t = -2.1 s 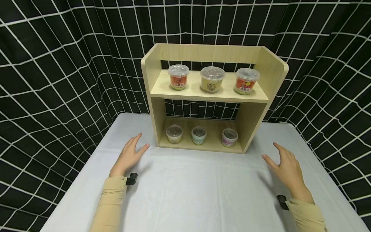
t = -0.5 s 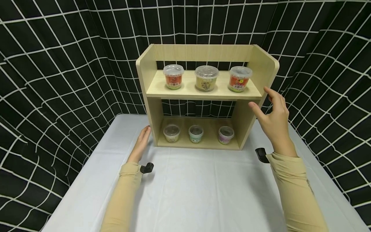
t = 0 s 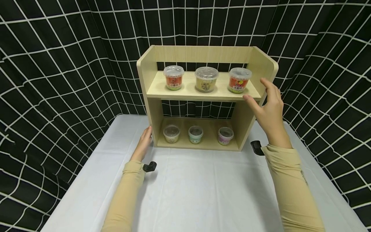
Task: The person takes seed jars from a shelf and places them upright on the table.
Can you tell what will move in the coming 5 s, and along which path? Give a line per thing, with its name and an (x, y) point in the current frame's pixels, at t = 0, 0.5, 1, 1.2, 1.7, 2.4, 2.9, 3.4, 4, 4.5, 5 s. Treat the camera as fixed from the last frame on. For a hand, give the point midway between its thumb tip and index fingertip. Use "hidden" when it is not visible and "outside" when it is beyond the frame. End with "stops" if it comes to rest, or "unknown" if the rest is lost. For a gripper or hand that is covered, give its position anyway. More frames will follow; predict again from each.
seed jar with red label: (239, 80) (239, 80) (239, 80) (239, 80) (239, 80) (240, 80) (241, 78) (229, 90) (210, 110) (195, 122) (181, 133)
right hand: (257, 87) (250, 77) (247, 72) (246, 72) (246, 73) (246, 74) (248, 73) (237, 87) (219, 107) (201, 120) (186, 132)

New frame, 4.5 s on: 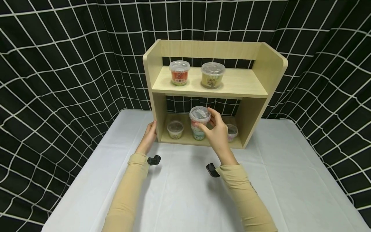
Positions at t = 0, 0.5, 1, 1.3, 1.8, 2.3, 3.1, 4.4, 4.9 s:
seed jar with red label: (200, 118) (186, 129) (177, 139) (176, 144) (171, 148) (169, 151) stops
right hand: (206, 116) (191, 128) (183, 139) (181, 142) (176, 145) (174, 147) (174, 149) (177, 152) (189, 141)

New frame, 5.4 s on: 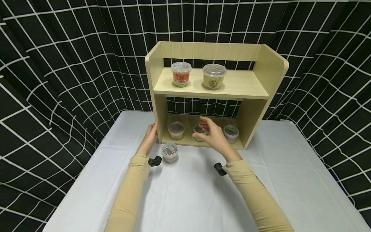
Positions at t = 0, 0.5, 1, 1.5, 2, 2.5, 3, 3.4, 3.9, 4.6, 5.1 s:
right hand: (200, 126) (216, 107) (230, 87) (234, 75) (227, 70) (222, 70) (220, 71) (220, 71) (221, 71) (220, 69) (215, 77)

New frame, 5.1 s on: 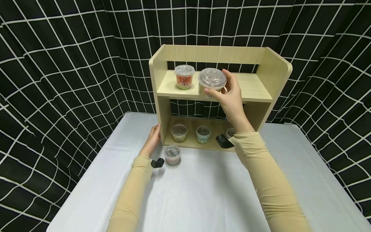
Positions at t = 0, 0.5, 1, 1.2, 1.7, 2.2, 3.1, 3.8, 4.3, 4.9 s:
wide seed jar with yellow label: (212, 83) (212, 94) (207, 110) (206, 117) (205, 130) (204, 138) (199, 150) (198, 156) stops
right hand: (218, 79) (219, 91) (214, 108) (213, 115) (212, 128) (210, 136) (205, 146) (203, 152) (203, 154) (204, 157)

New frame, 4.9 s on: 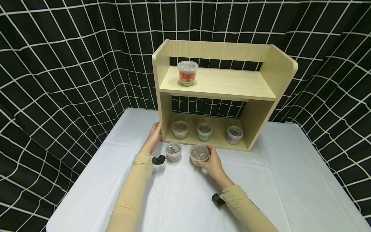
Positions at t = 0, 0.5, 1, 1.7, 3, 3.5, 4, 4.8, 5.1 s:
right hand: (205, 154) (205, 155) (207, 157) (214, 138) (213, 101) (213, 82) (208, 70) (198, 66) (195, 67)

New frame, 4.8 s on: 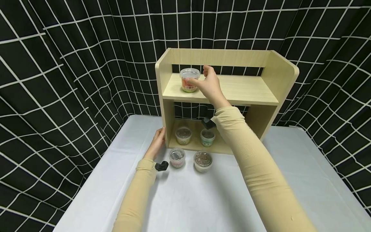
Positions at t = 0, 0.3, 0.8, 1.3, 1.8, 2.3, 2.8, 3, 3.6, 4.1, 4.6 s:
seed jar with red label: (190, 80) (190, 80) (190, 80) (190, 80) (190, 78) (197, 75) (202, 82) (208, 86) (220, 109) (229, 124) (234, 137)
right hand: (199, 72) (197, 73) (196, 73) (196, 73) (196, 71) (205, 69) (211, 76) (218, 80) (230, 104) (238, 120) (242, 134)

